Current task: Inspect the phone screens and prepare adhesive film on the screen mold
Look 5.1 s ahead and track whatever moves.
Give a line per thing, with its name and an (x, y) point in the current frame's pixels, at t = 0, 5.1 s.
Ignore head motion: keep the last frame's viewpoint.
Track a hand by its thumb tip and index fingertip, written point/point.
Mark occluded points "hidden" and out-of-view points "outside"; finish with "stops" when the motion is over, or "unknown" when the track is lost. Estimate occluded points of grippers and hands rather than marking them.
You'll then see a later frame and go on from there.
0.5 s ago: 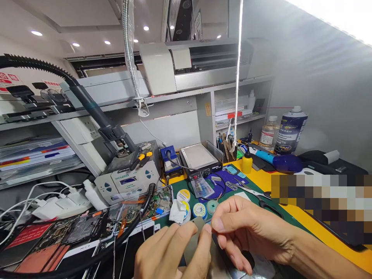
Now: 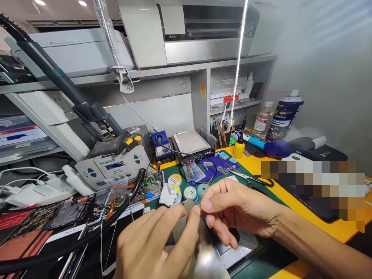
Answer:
small piece of clear adhesive film: (199, 206) (210, 162)
left hand: (186, 223)/(195, 215) (179, 200)/(175, 201)
right hand: (203, 206)/(208, 224) (213, 164)/(214, 171)

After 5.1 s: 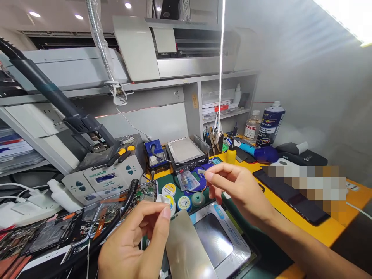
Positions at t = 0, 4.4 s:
small piece of clear adhesive film: (202, 172) (189, 214)
right hand: (204, 175)/(205, 180) (199, 217)/(192, 221)

